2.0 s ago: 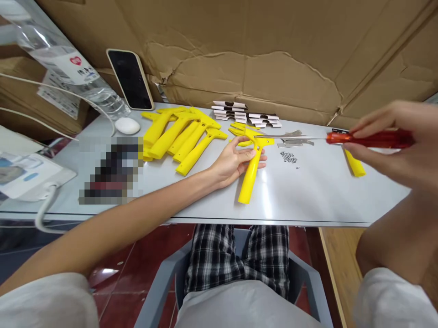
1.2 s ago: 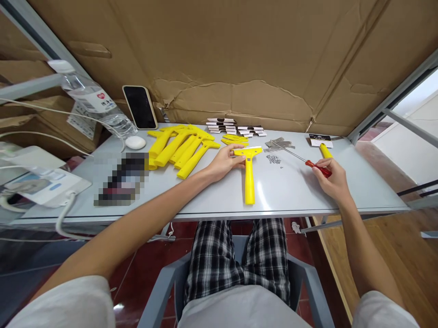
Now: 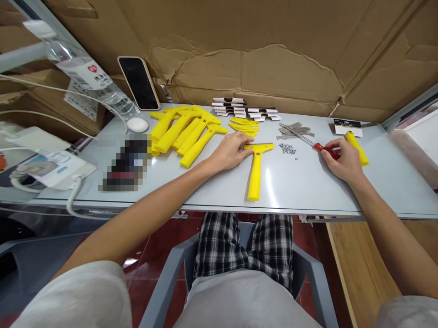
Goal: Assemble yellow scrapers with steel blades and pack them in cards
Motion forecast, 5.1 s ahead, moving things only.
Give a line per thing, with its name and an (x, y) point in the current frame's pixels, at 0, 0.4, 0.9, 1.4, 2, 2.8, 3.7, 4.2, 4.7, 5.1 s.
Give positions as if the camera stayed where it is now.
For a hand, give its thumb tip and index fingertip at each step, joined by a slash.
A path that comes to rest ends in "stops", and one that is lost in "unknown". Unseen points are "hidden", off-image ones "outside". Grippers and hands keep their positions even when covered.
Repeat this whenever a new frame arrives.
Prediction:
left hand: (252, 151)/(254, 143) (247, 152)/(250, 140) (239, 171)/(241, 159) (239, 171)/(238, 157) (241, 181)/(237, 157) (242, 181)/(238, 157) stops
right hand: (322, 151)/(325, 148) (323, 153)/(325, 149) (320, 154)/(324, 147) (282, 182)/(281, 163) (268, 180)/(273, 162) stops

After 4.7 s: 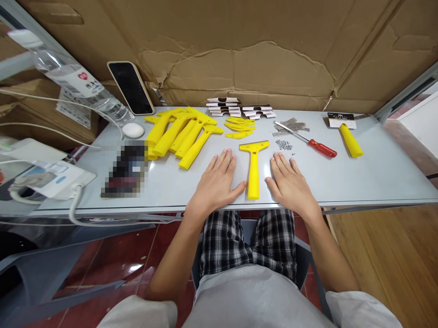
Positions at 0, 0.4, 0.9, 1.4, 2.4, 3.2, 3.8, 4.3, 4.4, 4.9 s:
black and white packaging card: (257, 108) (257, 108) (257, 108) (257, 108) (255, 105) (252, 119) (257, 126) (262, 125) stops
left hand: (244, 181)/(235, 157) (244, 181)/(235, 157) (244, 181)/(235, 157) (242, 176)/(236, 158) (238, 139)/(239, 137) (241, 121)/(239, 120) (246, 125)/(245, 123) (247, 153)/(247, 141) (248, 154)/(248, 143) (244, 147)/(245, 144)
right hand: (266, 177)/(270, 159) (266, 177)/(270, 159) (266, 177)/(270, 159) (267, 178)/(270, 160) (271, 105)/(268, 104) (269, 128)/(265, 128) (266, 137)/(270, 118) (273, 135)/(276, 117) (273, 137)/(276, 119) (277, 127)/(280, 118)

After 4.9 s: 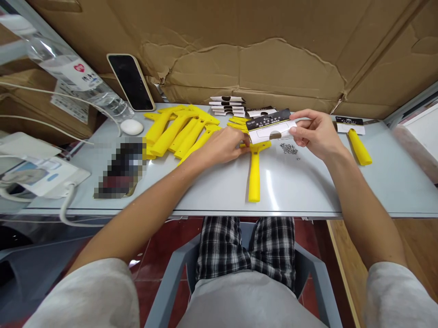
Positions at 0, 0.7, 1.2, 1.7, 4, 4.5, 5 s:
yellow scraper with blade: (255, 169) (253, 151) (250, 141) (248, 137) (261, 161) (265, 177) (264, 179)
black and white packaging card: (271, 126) (265, 184) (266, 188) (262, 164) (266, 173) (261, 168) (262, 170)
left hand: (247, 149)/(248, 146) (247, 135)/(247, 130) (235, 119)/(234, 117) (232, 118)/(231, 116) (249, 151)/(245, 148) (252, 148)/(246, 153) (264, 160)/(263, 155)
right hand: (284, 131)/(287, 121) (283, 183)/(268, 173) (283, 191)/(270, 174) (276, 176)/(272, 161) (279, 180)/(279, 174) (273, 174)/(270, 163) (270, 164)/(282, 160)

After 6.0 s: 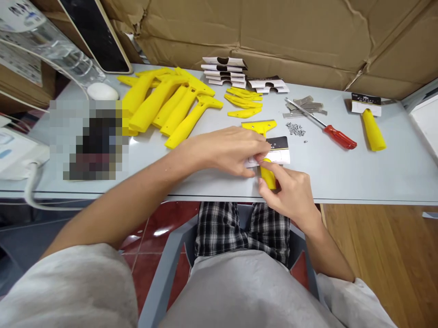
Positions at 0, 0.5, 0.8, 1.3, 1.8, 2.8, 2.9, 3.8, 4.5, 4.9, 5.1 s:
yellow scraper with blade: (266, 167) (268, 165) (268, 166) (269, 164) (270, 157) stops
black and white packaging card: (274, 151) (276, 144) (273, 141) (272, 135) (271, 130) (266, 129) stops
left hand: (250, 167)/(256, 165) (259, 159)/(277, 150) (256, 152)/(272, 146) (255, 141)/(262, 139) (259, 139)/(260, 131) (234, 159)/(233, 139) stops
right hand: (264, 178)/(259, 163) (265, 184)/(262, 171) (268, 193)/(264, 179) (267, 192)/(266, 178) (262, 187)/(267, 165) (284, 163)/(283, 142) stops

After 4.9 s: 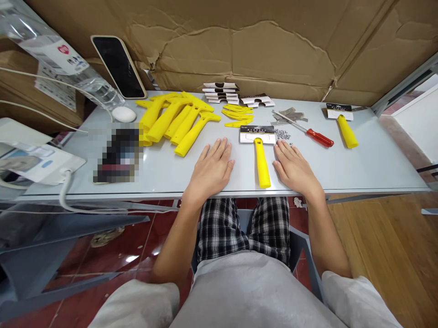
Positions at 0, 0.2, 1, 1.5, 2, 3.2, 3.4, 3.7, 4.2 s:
yellow scraper with blade: (261, 158) (261, 158) (261, 157) (290, 171) (363, 183) (335, 113) (327, 117) (329, 118) hidden
black and white packaging card: (257, 135) (257, 135) (257, 133) (277, 158) (350, 166) (326, 104) (319, 109) stops

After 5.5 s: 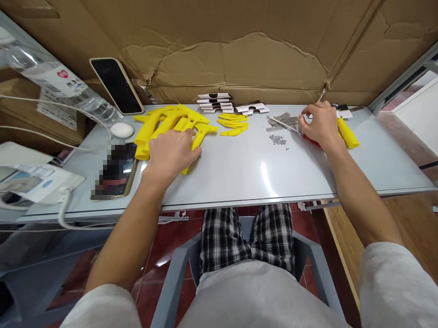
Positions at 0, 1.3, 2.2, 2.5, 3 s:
yellow scraper handle: (197, 141) (245, 170) stops
steel blade: hidden (283, 124) (295, 116) stops
left hand: (200, 147)/(194, 138) (241, 146)/(238, 144) (218, 141)/(221, 139) stops
right hand: (302, 117)/(302, 116) (292, 131)/(287, 123) (306, 127)/(302, 118) (305, 127)/(303, 117) (301, 127)/(302, 117)

